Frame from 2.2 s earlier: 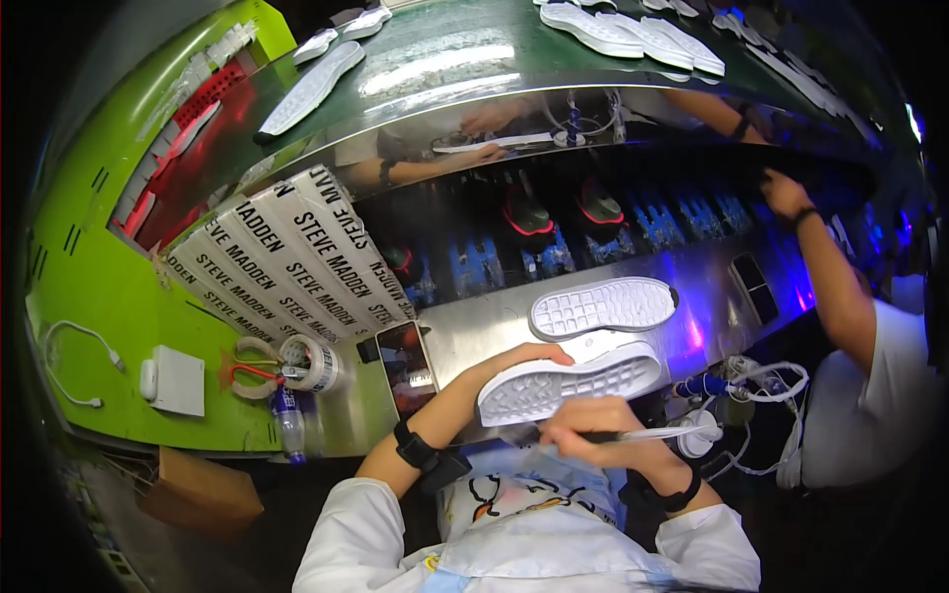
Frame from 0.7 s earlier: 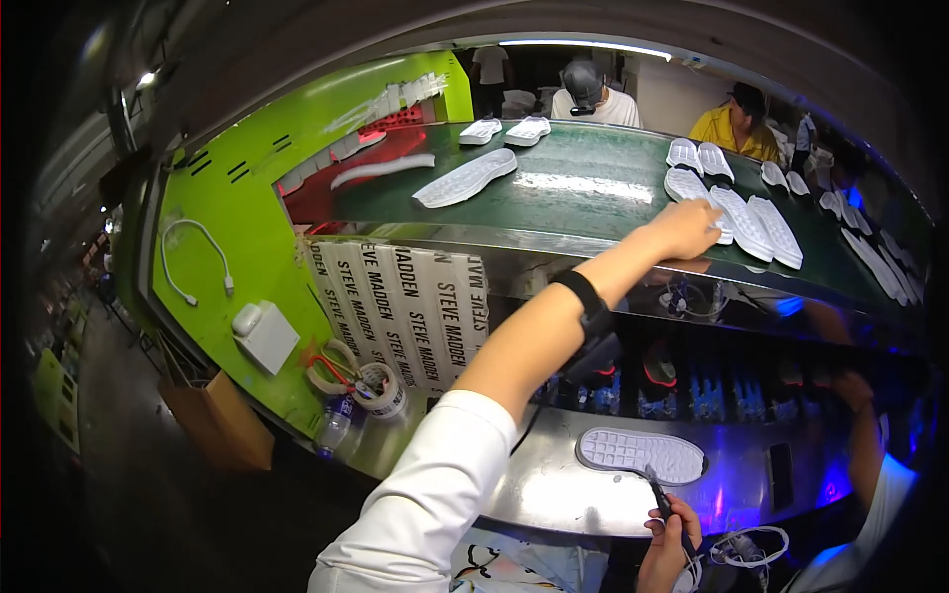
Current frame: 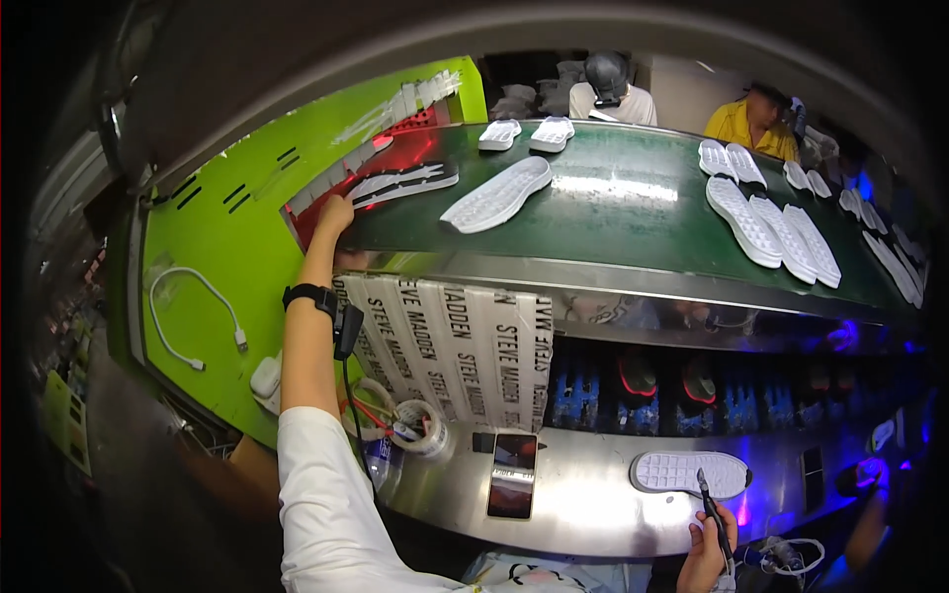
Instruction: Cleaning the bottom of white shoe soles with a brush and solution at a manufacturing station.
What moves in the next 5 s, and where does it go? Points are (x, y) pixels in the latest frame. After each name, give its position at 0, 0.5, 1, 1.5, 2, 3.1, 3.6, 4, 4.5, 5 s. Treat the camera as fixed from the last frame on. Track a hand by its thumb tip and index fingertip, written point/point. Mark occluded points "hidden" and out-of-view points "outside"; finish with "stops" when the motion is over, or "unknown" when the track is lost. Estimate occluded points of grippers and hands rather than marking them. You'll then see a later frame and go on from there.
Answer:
black brush with feed tube: (712, 511) (711, 496) (730, 505) (722, 497) (723, 506) (712, 501) (615, 565) (615, 574) (624, 579) (666, 567)
white shoe sole with black tread: (400, 184) (412, 175) (404, 185) (395, 182) (412, 192) (399, 211) stops
white shoe sole: (741, 221) (741, 221) (741, 221) (741, 221) (741, 221) (707, 246) (618, 524) (614, 497) (651, 533) (633, 526)
left hand: (350, 192)/(339, 205) (399, 207)/(378, 188) (360, 191)/(348, 194) (351, 211)/(336, 194) (382, 219)/(379, 215) (691, 240)/(687, 237) (580, 518)/(613, 520) (585, 497)/(622, 499) (642, 506)/(658, 521) (620, 500)/(655, 503)
right hand: (698, 527)/(706, 515) (709, 508)/(718, 494) (727, 515)/(731, 504) (719, 508)/(718, 499) (727, 520)/(732, 503) (724, 516)/(724, 499) (620, 560)/(623, 553) (597, 575)/(601, 562) (611, 586)/(602, 573) (655, 578)/(657, 564)

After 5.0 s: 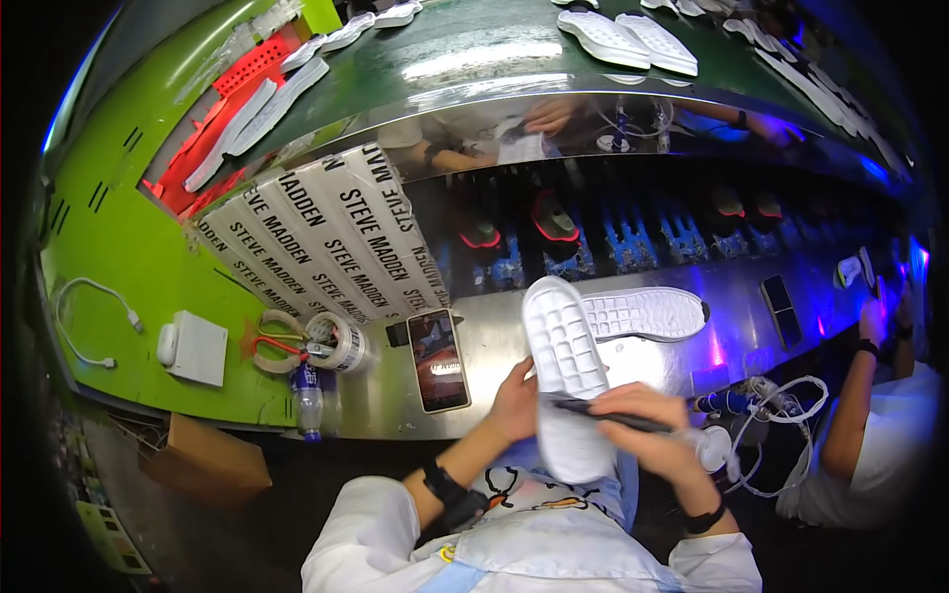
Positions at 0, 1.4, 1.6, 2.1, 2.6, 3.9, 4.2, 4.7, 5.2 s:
black brush with feed tube: (611, 415) (595, 445) (598, 442) (694, 416) (663, 373) (549, 454) (584, 439) (624, 409) (594, 410)
white shoe sole: (566, 378) (602, 377) (596, 393) (575, 388) (261, 89) stops
white shoe sole: (603, 40) (603, 40) (603, 40) (603, 40) (603, 40) (542, 358) (582, 369) (551, 363) (545, 341)
left hand: (539, 353)/(583, 347) (582, 355)/(610, 364) (593, 376)/(607, 378) (582, 358)/(589, 375) (499, 20)/(520, 30) (509, 357)/(557, 358) (549, 340)/(582, 354) (519, 330)/(560, 351) (511, 338)/(566, 319)
right hand: (603, 431)/(598, 413) (567, 444)/(562, 439) (579, 450)/(571, 446) (684, 405)/(672, 416) (665, 379)/(663, 368) (539, 454)/(531, 441) (557, 461)/(543, 449) (612, 434)/(602, 416) (554, 418)/(551, 400)

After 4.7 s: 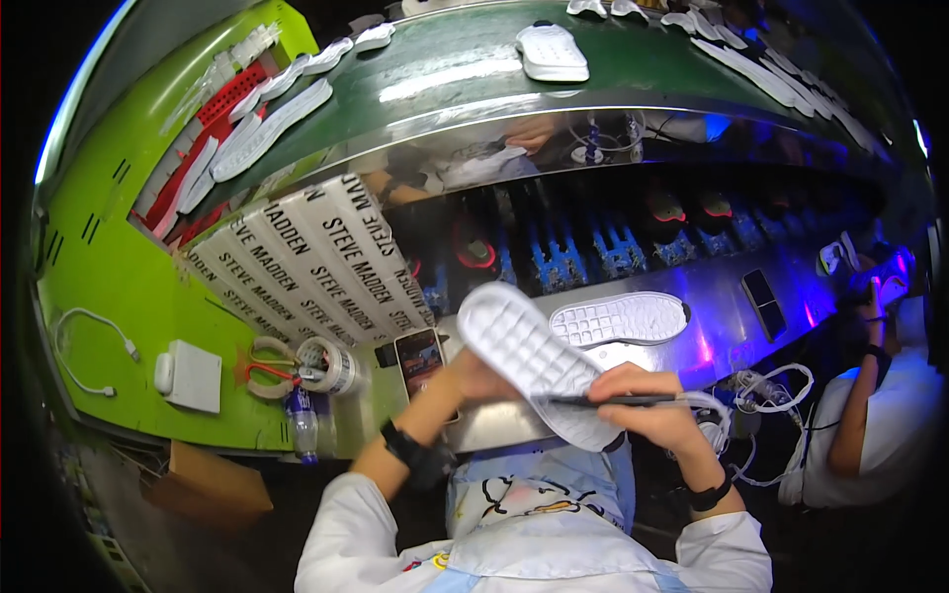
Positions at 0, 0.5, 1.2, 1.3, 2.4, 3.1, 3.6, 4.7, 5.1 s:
black brush with feed tube: (605, 400) (578, 404) (577, 434) (566, 441) (679, 388) (657, 376) (643, 437) (555, 466) (633, 408)
white shoe sole: (537, 366) (529, 345) (575, 339) (576, 343) (565, 370) (251, 136) stops
white shoe sole: (552, 52) (552, 52) (552, 52) (552, 52) (552, 52) (495, 49) (511, 332) (585, 411) (568, 383)
left hand: (506, 338)/(545, 355) (498, 345)/(548, 325) (533, 330)/(588, 343) (538, 331)/(591, 347) (561, 347)/(579, 357) (484, 59)/(460, 70) (466, 338)/(539, 332) (586, 371)/(596, 388) (528, 334)/(577, 343)
right hand: (596, 424)/(585, 408) (542, 413)/(537, 396) (555, 436)/(548, 433) (552, 442)/(546, 436) (663, 395)/(653, 396) (650, 398)/(664, 373) (638, 452)/(643, 434) (554, 473)/(539, 464) (623, 422)/(618, 403)

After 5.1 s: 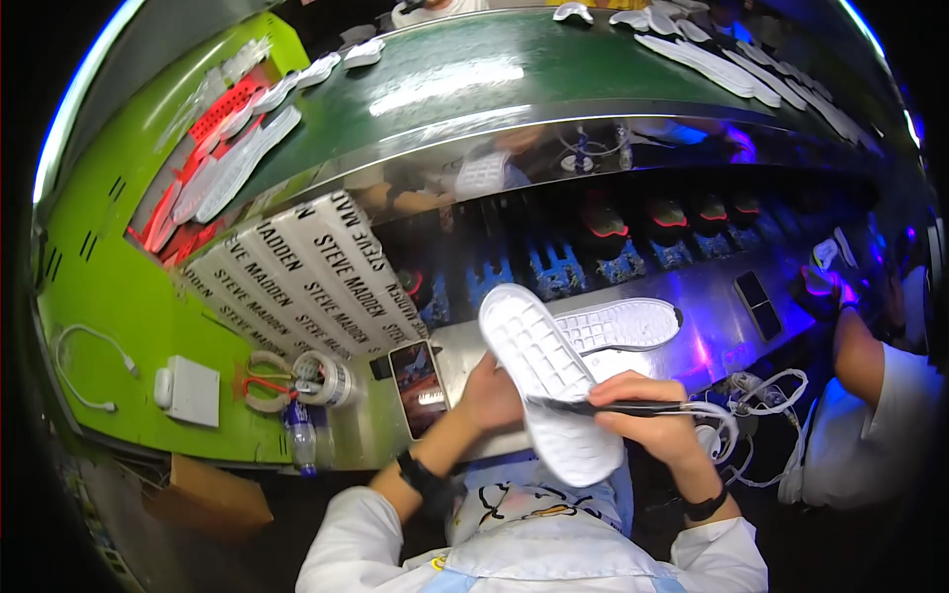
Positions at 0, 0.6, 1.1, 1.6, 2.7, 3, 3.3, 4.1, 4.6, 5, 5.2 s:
black brush with feed tube: (611, 406) (530, 463) (562, 438) (578, 454) (624, 344) (632, 344) (618, 346) (548, 465) (564, 400) (676, 350) (694, 414)
white shoe sole: (549, 385) (527, 354) (544, 347) (585, 390) (542, 392) (543, 393) (540, 391) (515, 375) (528, 365) (303, 152) (249, 150)
left hand: (509, 341)/(558, 347) (502, 356)/(553, 342) (511, 340)/(570, 344) (570, 382)/(587, 369) (517, 380)/(569, 375) (518, 383)/(571, 377) (515, 383)/(569, 376) (491, 369)/(539, 359) (497, 358)/(551, 345) (302, 194)/(331, 157) (471, 378)/(662, 416)
right hand: (602, 420)/(596, 402) (522, 462)/(515, 449) (551, 441)/(542, 447) (564, 461)/(559, 455) (623, 331)/(610, 336) (624, 322)/(609, 326) (634, 330)/(616, 334) (544, 465)/(537, 465) (569, 394)/(559, 398) (715, 368)/(685, 363) (686, 373)/(657, 370)

